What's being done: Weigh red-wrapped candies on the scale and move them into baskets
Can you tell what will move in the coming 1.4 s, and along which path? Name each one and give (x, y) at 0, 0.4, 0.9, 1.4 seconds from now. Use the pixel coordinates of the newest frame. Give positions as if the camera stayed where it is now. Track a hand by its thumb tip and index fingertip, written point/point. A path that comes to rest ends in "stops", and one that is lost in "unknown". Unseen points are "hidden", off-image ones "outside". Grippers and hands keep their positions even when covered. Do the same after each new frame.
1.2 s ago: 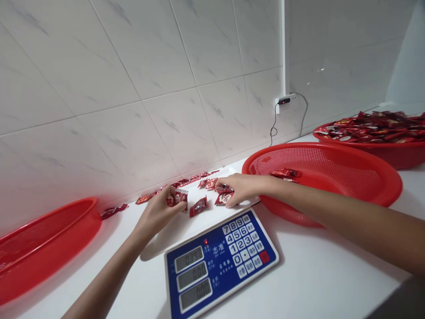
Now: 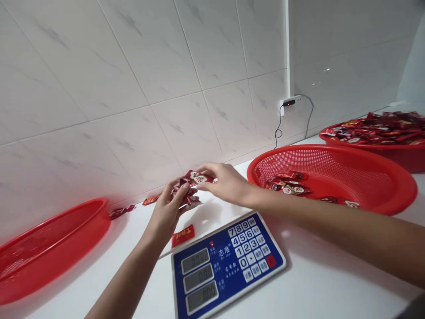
bunch of red-wrapped candies: (187, 190) (179, 190) (163, 195) (169, 192)
small orange-red candy: (183, 235) (183, 235) (180, 230) (178, 186)
small cluster of red candies: (215, 187) (215, 187) (215, 187) (205, 190)
left hand: (190, 182)/(187, 182) (178, 175)/(177, 177) (177, 186)/(169, 179) (186, 187)/(183, 181)
right hand: (195, 187)/(191, 177) (185, 199)/(180, 180) (184, 231)/(183, 225) (196, 190)/(199, 174)

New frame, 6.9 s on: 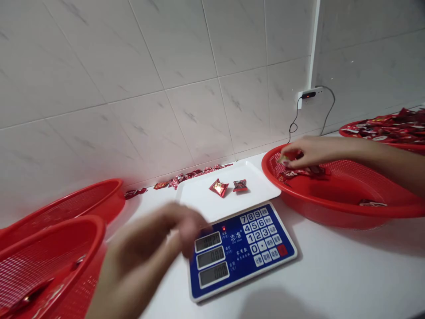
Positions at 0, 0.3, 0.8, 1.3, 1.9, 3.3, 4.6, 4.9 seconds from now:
handful of red-wrapped candies: (292, 165) (225, 165) (222, 182) (228, 165) (221, 174) (224, 196) stops
red candy with gold lettering: hidden hidden hidden (196, 172) (202, 202) stops
gold-edged red candy: (284, 159) (216, 142) (213, 169) (223, 151) (214, 157) (217, 156) (198, 174) (206, 188)
small orange-red candy: hidden hidden hidden (234, 152) (225, 156) (231, 152) (225, 153) (221, 157)
left hand: (196, 234)/(201, 246) (216, 143)/(216, 150) (220, 180)/(218, 180) (200, 173)/(195, 186) (223, 179)/(221, 173) (214, 171)/(213, 171) (194, 172)/(192, 176) (200, 170)/(200, 171)
right hand: (286, 166)/(285, 171) (211, 152)/(210, 152) (209, 174)/(209, 175) (218, 156)/(224, 155) (210, 159)/(215, 160) (214, 158)/(221, 161) (215, 155)/(215, 163) (207, 162)/(213, 169)

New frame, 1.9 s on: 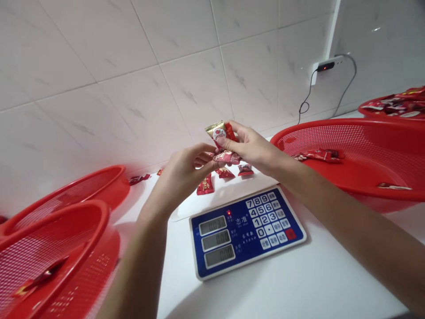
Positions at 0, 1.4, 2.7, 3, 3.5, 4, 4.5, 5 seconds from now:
handful of red-wrapped candies: (226, 152) (229, 177) stops
gold-edged red candy: (216, 133) (220, 132) (199, 156) (208, 170) hidden hidden hidden hidden
small orange-red candy: (230, 133) (237, 128) (230, 130) (225, 135) (218, 146) (212, 148) (212, 176) (212, 196)
left hand: (227, 159)/(224, 155) (217, 150)/(216, 151) (195, 154)/(194, 159) (201, 150)/(202, 152) (216, 149)/(218, 150) (214, 136)/(209, 161) (210, 177)/(195, 194) (207, 157)/(197, 169)
right hand: (212, 137)/(218, 139) (216, 136)/(225, 139) (217, 133)/(218, 143) (209, 140)/(216, 148) (209, 109)/(222, 168) (201, 115)/(210, 168) (209, 130)/(224, 141) (209, 140)/(218, 145)

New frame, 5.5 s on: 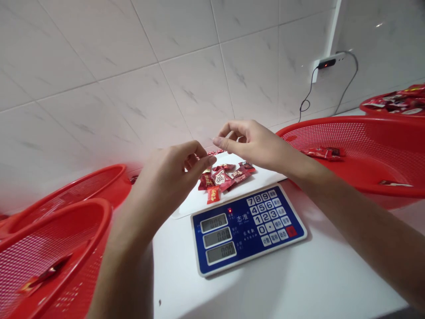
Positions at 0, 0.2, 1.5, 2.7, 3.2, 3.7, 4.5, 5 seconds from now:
small orange-red candy: (213, 195) (213, 195) (213, 195) (213, 195) (213, 195) (213, 195) (213, 195) (209, 167)
long dark red candy packet: hidden hidden (291, 109) (242, 100) (243, 95) (227, 112) (220, 122) (226, 114)
left hand: (212, 160)/(204, 170) (213, 159)/(205, 170) (195, 152)/(188, 163) (193, 168)/(188, 171) unknown
right hand: (209, 142)/(218, 146) (208, 144)/(214, 148) (283, 133)/(287, 134) (223, 93)/(240, 118) (225, 95)/(239, 115) (206, 124)/(226, 135) (212, 140)/(225, 147) (212, 128)/(227, 138)

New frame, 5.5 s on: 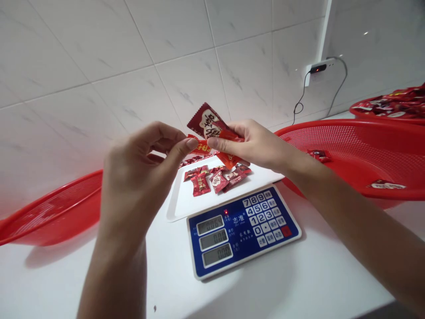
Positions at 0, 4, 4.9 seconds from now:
long dark red candy packet: (210, 125) (221, 173) (221, 173)
long orange-red candy: hidden (230, 133) (202, 143)
right hand: (198, 145)/(216, 152) (219, 138)/(213, 136) (223, 134)/(216, 128)

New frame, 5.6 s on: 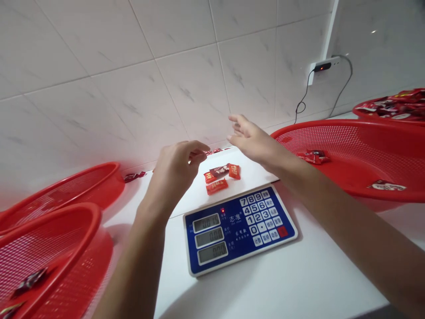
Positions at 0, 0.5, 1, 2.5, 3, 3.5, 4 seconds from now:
handful of dark red candies: (313, 157) (313, 157) (298, 157) (363, 172) (239, 107) (227, 129) (235, 125)
white and red candy packet: (388, 186) (388, 186) (388, 186) hidden (233, 129) (218, 147) (202, 137)
left hand: (200, 156)/(210, 153) (186, 144)/(193, 141) (181, 137)/(187, 136) (192, 141)/(195, 147) (231, 148)/(220, 143) (223, 159)/(226, 162) (209, 145)/(200, 150)
right hand: (226, 137)/(226, 116) (284, 154)/(278, 148) (303, 172)/(296, 154) (328, 164)/(322, 161) (224, 114)/(234, 109) (213, 129)/(226, 130) (220, 121)/(226, 127)

